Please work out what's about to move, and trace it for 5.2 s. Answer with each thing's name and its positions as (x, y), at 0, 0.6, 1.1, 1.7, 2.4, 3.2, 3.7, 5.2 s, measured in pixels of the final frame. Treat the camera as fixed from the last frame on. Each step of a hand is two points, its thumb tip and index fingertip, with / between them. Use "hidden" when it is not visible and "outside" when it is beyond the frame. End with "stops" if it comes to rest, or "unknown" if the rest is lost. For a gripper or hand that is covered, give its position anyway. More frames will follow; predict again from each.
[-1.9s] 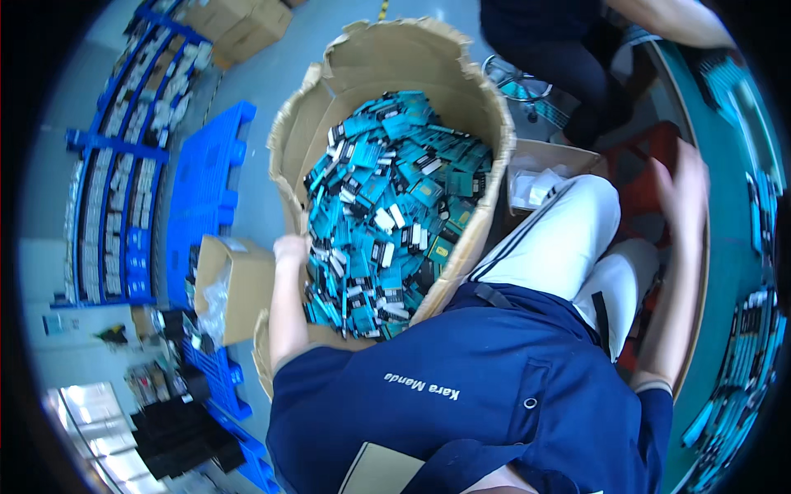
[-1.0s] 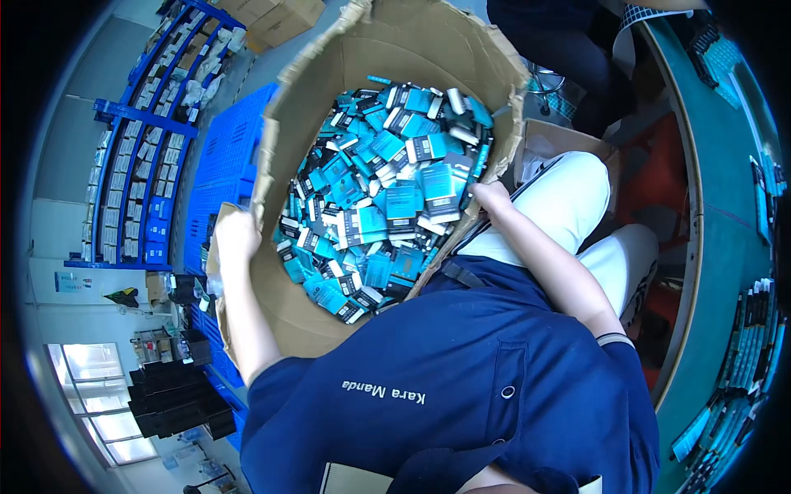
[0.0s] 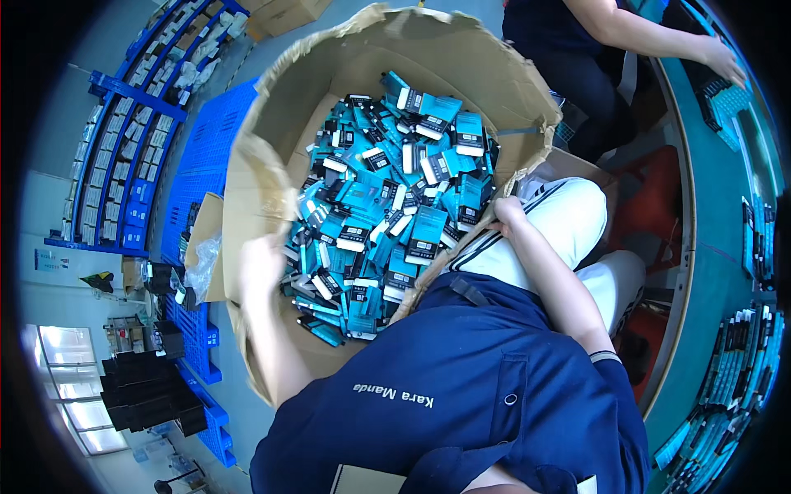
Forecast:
large torn cardboard carton: (377, 198) (371, 206) (355, 211) (359, 203) (366, 171) stops
stack of teal and black boxes: hidden hidden hidden hidden (462, 189) (462, 191) (463, 190) (442, 206)
left hand: (279, 246)/(279, 251) (248, 227)/(248, 230) (258, 214)/(261, 216) (283, 219)/(277, 217) (468, 210)/(426, 182) (458, 227)/(434, 181) (468, 215)/(435, 180) (436, 221)/(409, 192)
right hand: (493, 203)/(488, 201) (492, 216)/(492, 221) (483, 209)/(481, 212) (475, 197)/(485, 216) (589, 260)/(564, 268) (573, 259)/(559, 261) unknown

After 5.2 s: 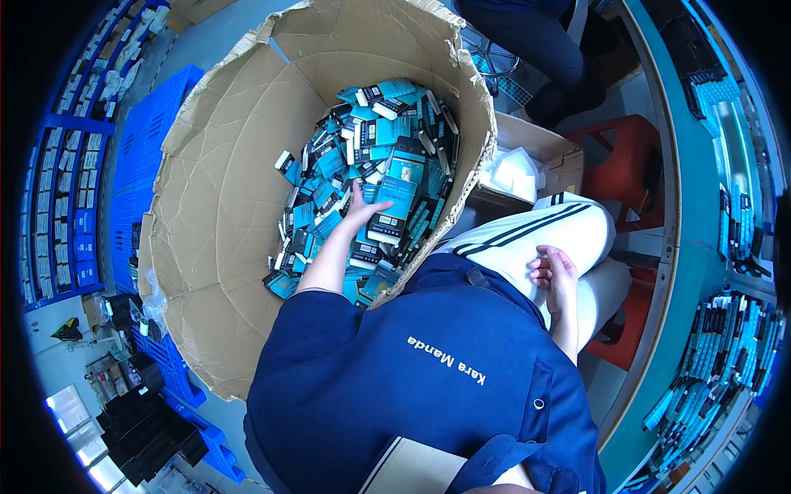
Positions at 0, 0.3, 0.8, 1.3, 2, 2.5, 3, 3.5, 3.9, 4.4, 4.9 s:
stack of teal and black boxes: (398, 191) (418, 183) (420, 175) (402, 171) (394, 211) (374, 185) (414, 221) (395, 223) (346, 181) (676, 177) (690, 391)
left hand: (394, 210)/(358, 179) (420, 216)/(396, 178) (425, 203)/(402, 175) (404, 165)/(395, 154) (388, 231)/(385, 189) (374, 185)/(380, 166) (420, 218)/(413, 197) (403, 216)/(394, 194) (321, 177)/(331, 168) (590, 215)/(640, 108) (660, 382)/(729, 341)
right hand: (552, 248)/(538, 248) (551, 248)/(538, 247) (550, 248)/(538, 246) (551, 247)/(538, 247) (552, 247)/(538, 247) (552, 247)/(539, 246) (550, 246)/(537, 246) (551, 247)/(538, 246) (543, 245)/(532, 243) (579, 277)/(729, 220) (640, 413)/(697, 399)

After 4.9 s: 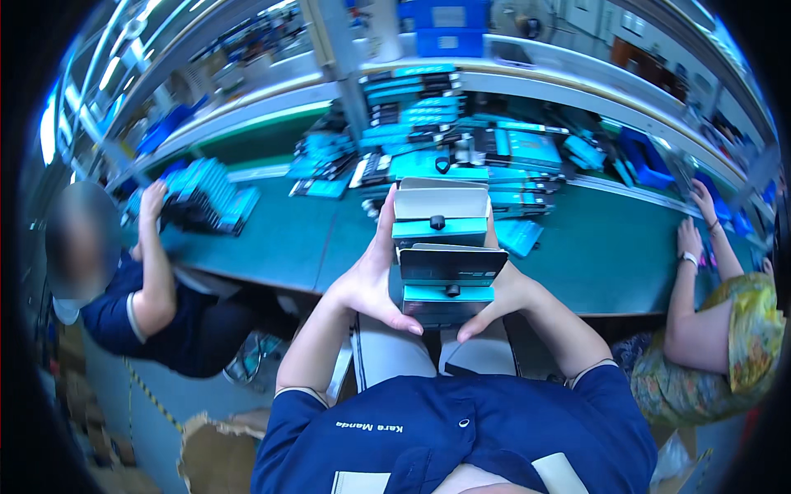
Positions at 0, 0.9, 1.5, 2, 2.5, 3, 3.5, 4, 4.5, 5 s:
stack of teal and black boxes: (445, 253) (448, 247) (453, 247) (431, 247) (426, 230) (433, 225) (438, 237) (436, 221) stops
teal and black retail box: hidden hidden hidden (442, 217) (432, 205) (437, 206) (437, 225) (436, 200) (443, 198) (464, 292)
clear blister pack with pink tools: hidden (653, 216) (653, 216) (653, 216) (653, 216) (653, 216) (653, 216) (653, 216) (653, 216) (609, 240)
left hand: (416, 333)/(391, 196) (436, 318)/(385, 197) (448, 318)/(405, 216) (409, 266)/(424, 241) (371, 263)/(349, 219) (411, 275)/(350, 206) (426, 274)/(372, 210) (415, 230)/(403, 195) (415, 226)/(411, 194) (438, 292)/(457, 271)
right hand: (461, 339)/(477, 203) (475, 324)/(481, 192) (462, 318)/(465, 221) (451, 287)/(423, 263) (419, 288)/(396, 245) (440, 274)/(428, 242) (459, 267)/(509, 202) (458, 248)/(482, 202) (593, 228)/(606, 215) (609, 262)/(621, 260)

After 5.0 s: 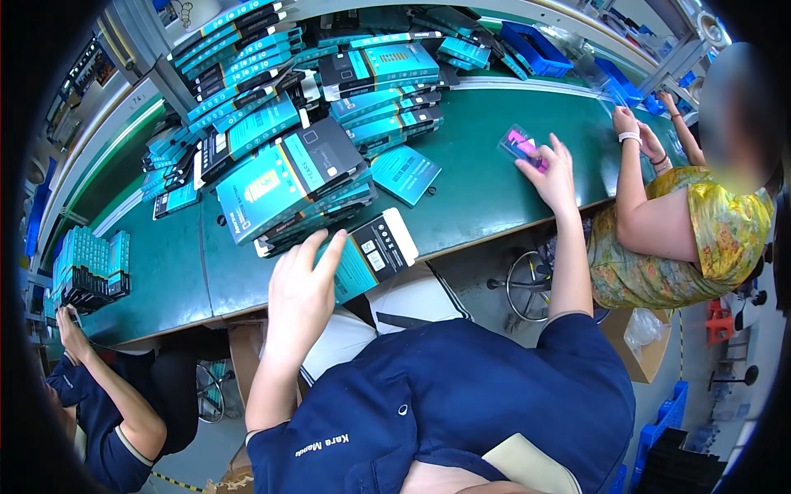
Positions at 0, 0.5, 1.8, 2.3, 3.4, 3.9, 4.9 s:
teal and black retail box: (358, 259) (374, 274) (346, 255) (350, 256) (194, 271) (194, 284) (194, 284)
teal and black retail box: (404, 174) (404, 174) (404, 174) (404, 174) (406, 173) (423, 191) (441, 211)
clear blister pack with pink tools: (524, 148) (411, 273) hidden hidden hidden hidden hidden
left hand: (332, 268)/(342, 236) (385, 297)/(370, 239) (320, 255)/(289, 243) (323, 260)/(297, 245) (203, 275)/(189, 269) (346, 248)/(339, 232) (329, 226)/(357, 222)
right hand: (521, 163)/(535, 158) (433, 275)/(420, 258) (359, 243)/(359, 231) (354, 265)/(381, 240) (405, 216)/(405, 183) (439, 228)/(442, 194) (436, 261)/(466, 213)

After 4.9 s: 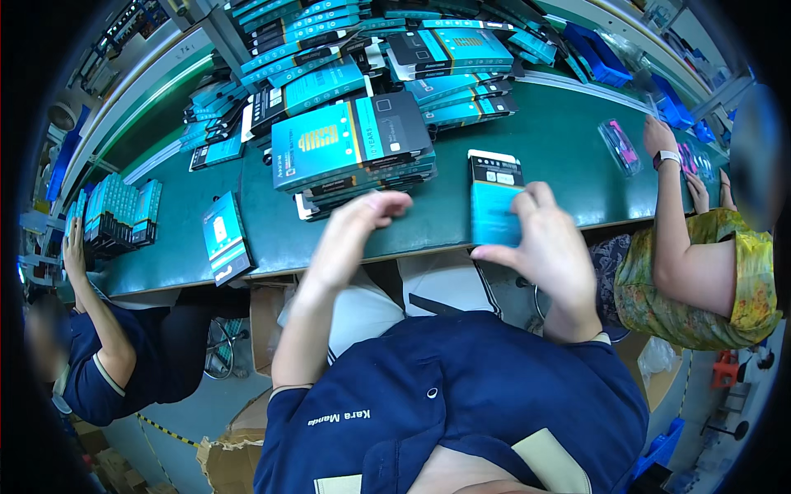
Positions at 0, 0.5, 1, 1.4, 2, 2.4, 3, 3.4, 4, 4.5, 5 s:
teal and black retail box: (497, 201) (446, 211) (449, 233) (425, 229) (456, 229) (366, 290) (215, 230) stops
teal and black retail box: (351, 138) (351, 138) (351, 138) (351, 138) (351, 138) (351, 138) (351, 138) (351, 138) (355, 145) (423, 239) (425, 230)
clear blister pack with pink tools: (620, 147) (614, 140) (504, 230) hidden hidden hidden hidden hidden hidden hidden hidden
clear blister pack with pink tools: hidden hidden hidden hidden hidden hidden hidden hidden (618, 125) (617, 127) (501, 219)
left hand: (380, 200)/(407, 200) (458, 254)/(447, 224) (447, 262)/(440, 199) (461, 247)/(400, 200) (441, 243)/(415, 242) (343, 328)/(268, 264) (227, 241)/(199, 222) (206, 214)/(178, 204) (338, 182)/(359, 142) (433, 265)/(431, 218) (443, 259)/(428, 199)
right hand: (483, 252)/(520, 207) (597, 147)/(607, 138) (505, 250)/(506, 229) (476, 218)/(443, 192) (462, 236)/(498, 215) (411, 349)/(427, 342) (507, 184)/(521, 191) (527, 179)/(503, 180) (494, 186)/(496, 206) (610, 124)/(617, 120) (509, 237)/(515, 208)

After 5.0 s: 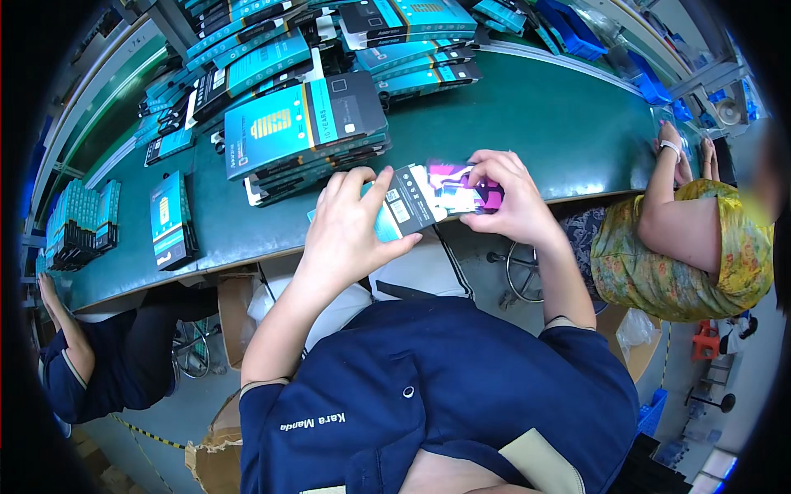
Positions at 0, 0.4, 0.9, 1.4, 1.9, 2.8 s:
teal and black retail box: (386, 207) (386, 190) (363, 196) (330, 262) (182, 202) (106, 202)
left hand: (406, 237)/(387, 174) (420, 232)/(358, 159) (342, 199)/(304, 187) (266, 299)/(248, 234) (191, 217)/(156, 199) (113, 210)/(100, 195)
right hand: (476, 212)/(481, 181) (451, 211)/(418, 164) (385, 191)/(394, 167) (370, 325)/(386, 328) (367, 170)/(341, 85) (358, 165)/(341, 102)

